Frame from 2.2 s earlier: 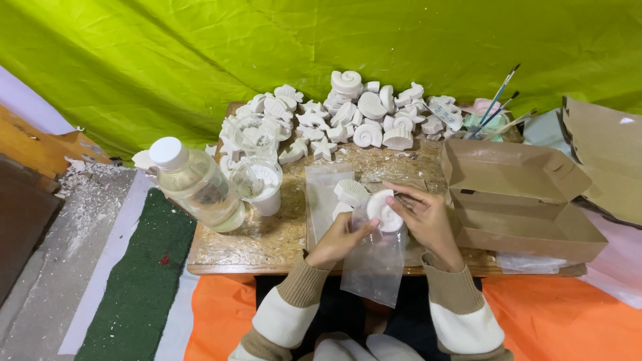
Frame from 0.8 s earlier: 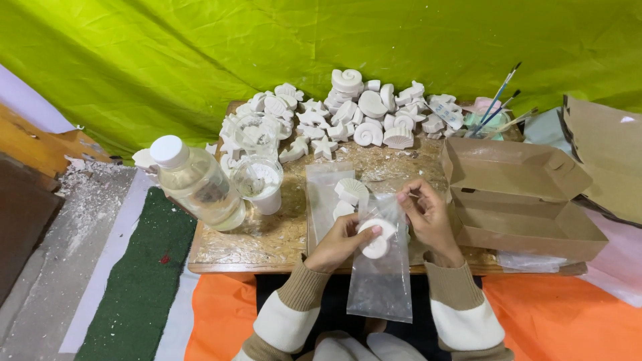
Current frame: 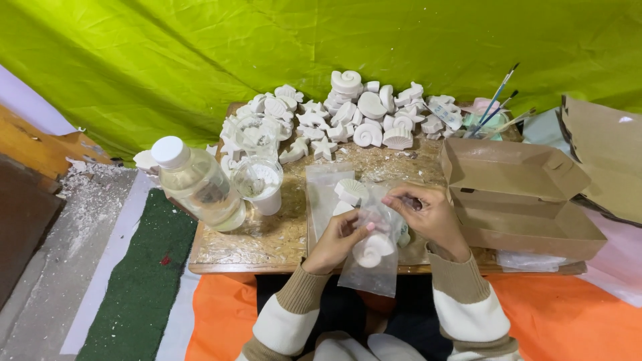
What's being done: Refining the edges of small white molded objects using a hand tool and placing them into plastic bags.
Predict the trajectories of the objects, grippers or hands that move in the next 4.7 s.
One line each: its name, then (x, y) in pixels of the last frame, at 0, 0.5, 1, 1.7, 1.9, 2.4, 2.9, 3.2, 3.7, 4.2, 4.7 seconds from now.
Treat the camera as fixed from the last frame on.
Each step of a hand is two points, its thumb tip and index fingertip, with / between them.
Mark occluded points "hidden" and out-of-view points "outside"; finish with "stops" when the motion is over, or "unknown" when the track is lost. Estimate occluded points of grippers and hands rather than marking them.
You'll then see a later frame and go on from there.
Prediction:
white plaster spiral shell: (372, 249) (386, 248) (374, 235) (374, 237) (377, 240) (376, 240) (376, 239) (374, 236) (373, 233) (374, 232) (368, 233)
clear plastic bag: (372, 251) (388, 222) (374, 206) (376, 212) (381, 216) (383, 217) (386, 215) (385, 211) (377, 207) (379, 208) (370, 224)
left hand: (375, 226)/(380, 220) (382, 241)/(384, 238) (373, 223)/(373, 212) (357, 210)/(362, 210) (356, 208)/(364, 216) (354, 213)/(346, 215) (362, 231)/(358, 234) (351, 228)/(352, 232) (357, 213)/(349, 205) (352, 214)/(347, 211) (349, 217)/(358, 213)
right hand: (383, 200)/(387, 204) (397, 176)/(401, 180) (383, 218)/(389, 209) (382, 218)/(397, 216) (390, 215)/(396, 214) (393, 214)/(400, 216) (402, 210)/(408, 215) (405, 206)/(408, 214) (393, 204)/(395, 211) (397, 206)/(398, 213) (378, 234)/(382, 219)

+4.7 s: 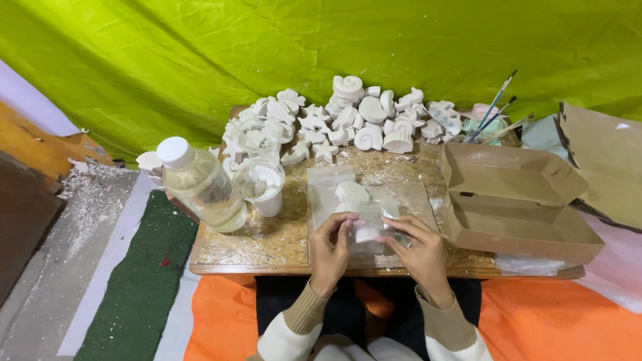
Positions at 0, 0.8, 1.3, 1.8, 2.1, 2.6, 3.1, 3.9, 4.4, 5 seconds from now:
clear plastic bag: (370, 227) (364, 237) (368, 232) (365, 229) (365, 226) (367, 225) (368, 232) (374, 231) (377, 238) (370, 232)
left hand: (349, 220)/(358, 216) (349, 230)/(349, 228) (355, 229)/(360, 219) (351, 214)/(355, 207) (354, 214)/(352, 204) (353, 214)/(350, 203) (356, 218)/(354, 208) (360, 218)/(359, 213) (361, 221)/(360, 217) (353, 205)/(353, 196)
right hand: (378, 237)/(382, 222) (380, 233)/(379, 231) (385, 230)/(398, 223) (374, 245)/(384, 240) (384, 243)/(385, 240) (394, 241)/(392, 238) (391, 241)/(394, 241) (378, 248)/(379, 235) (377, 250)/(384, 237) (377, 242)/(376, 233)

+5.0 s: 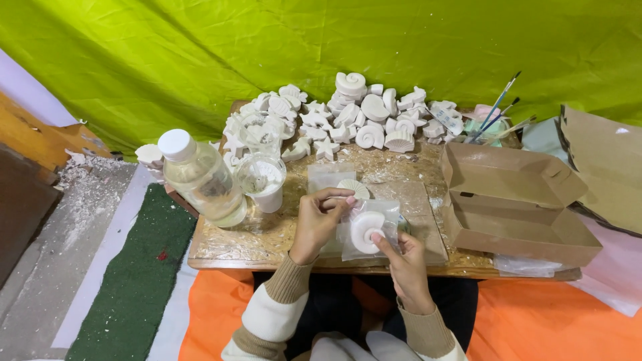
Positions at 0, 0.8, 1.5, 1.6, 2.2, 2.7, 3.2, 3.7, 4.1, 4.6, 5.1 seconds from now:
white plaster spiral shell: (367, 232) (368, 234) (357, 245) (358, 246) (367, 248) (353, 223) (354, 207) (382, 158) (379, 165) stops
clear plastic bag: (369, 230) (370, 231) (359, 240) (360, 242) (370, 243) (355, 220) (356, 204) (384, 157) (380, 165) stops
left hand: (354, 202)/(354, 194) (344, 207)/(345, 211) (360, 252)/(346, 219) (361, 254)/(348, 222) (371, 249)/(363, 232) (356, 221)/(344, 203) (358, 204)/(345, 188) (346, 191)/(332, 163) (346, 198)/(334, 171) (337, 204)/(332, 187) (352, 222)/(334, 193)
right hand: (376, 240)/(375, 231) (376, 242)/(375, 232) (379, 231)/(374, 222) (384, 226)/(379, 221) (378, 220)/(384, 199) (372, 206)/(374, 186) (363, 212)/(373, 184) (390, 156)/(412, 141) (385, 163)/(404, 150) (384, 172)/(401, 147) (349, 200)/(361, 173)

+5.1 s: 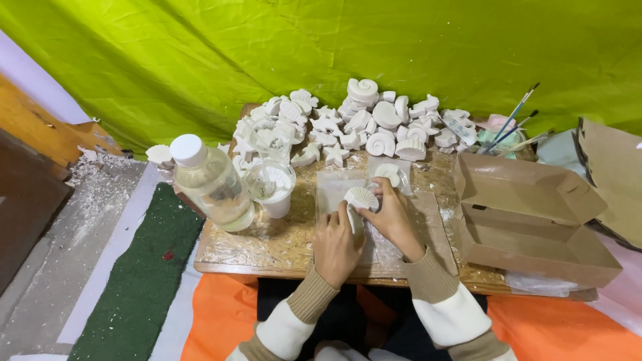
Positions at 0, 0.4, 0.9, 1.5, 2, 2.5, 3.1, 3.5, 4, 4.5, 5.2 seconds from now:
white plaster scallop shell: (362, 199) (385, 205) (382, 232) (387, 238) (387, 244) (383, 242) (375, 246) (379, 246) (382, 238) stops
white plaster seahorse-like figure: (354, 220) (367, 216) (369, 217) stops
left hand: (362, 233)/(344, 203) (375, 233)/(357, 200) (370, 231)/(375, 202) (383, 258)/(371, 237) (382, 267)/(377, 230) (396, 271)/(372, 220) (386, 262)/(360, 235) (388, 265)/(371, 230) (393, 261)/(382, 220) (372, 258)/(378, 226) (374, 257)/(379, 225)
right hand: (359, 210)/(372, 183) (385, 219)/(406, 183) (403, 237)/(386, 227) (402, 237)/(396, 223) (396, 235)/(389, 230) (389, 250)/(388, 227) (381, 258)/(386, 223) (381, 261)/(388, 230) (376, 262)/(391, 233) (385, 254)/(395, 226) (384, 252)/(396, 228)

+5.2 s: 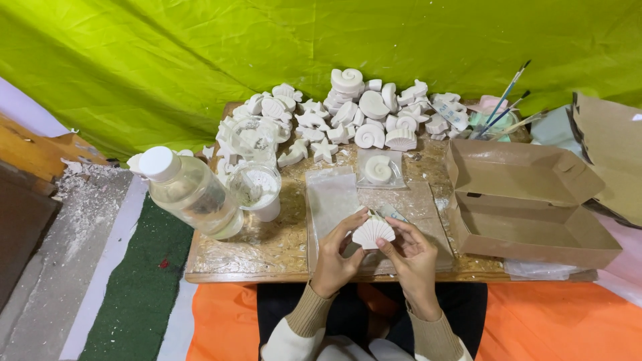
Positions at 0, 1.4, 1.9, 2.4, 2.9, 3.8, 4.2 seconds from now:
white plaster scallop shell: (373, 234) (359, 227) (362, 232) (367, 238) (362, 245) (358, 255) (356, 259)
folded sandpaper with blue print: (391, 215) (397, 221) (396, 227) (410, 233) (394, 256) (378, 251) (376, 260)
left hand: (366, 252)/(368, 219) (365, 245)/(356, 208) (374, 247)/(359, 213) (374, 258)/(360, 220) (365, 249)/(364, 224) (356, 246)/(360, 237) (354, 244)/(359, 246)
right hand: (376, 245)/(387, 219) (398, 236)/(404, 218) (393, 237)/(387, 223) (400, 241)/(403, 233) (383, 268)/(384, 260) (369, 264)/(368, 255) (366, 271)/(365, 263)

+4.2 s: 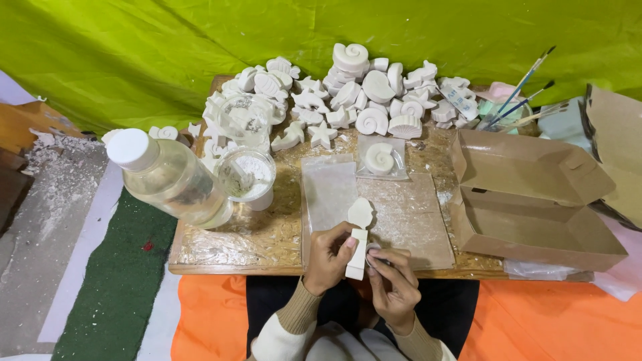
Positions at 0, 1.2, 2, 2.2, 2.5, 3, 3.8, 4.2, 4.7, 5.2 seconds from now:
folded sandpaper with blue print: (378, 258) (379, 256) (381, 258) (380, 264) (380, 264) (381, 264) (383, 266) (384, 266) (386, 268) (386, 274)
left hand: (355, 239)/(360, 240) (358, 240)/(359, 235) (360, 241)/(359, 235) (361, 240)/(360, 235) (361, 241)/(360, 236) (359, 241)/(359, 236) (361, 242)/(359, 233) (362, 243)/(360, 229) stops
right hand: (366, 266)/(366, 259) (368, 268)/(365, 262) (368, 273)/(367, 267) (369, 278)/(367, 274) (368, 278)/(366, 276) (368, 277)/(366, 273) (371, 281)/(372, 273) (374, 284)/(374, 274) (376, 282)/(374, 270) (378, 285)/(375, 278)

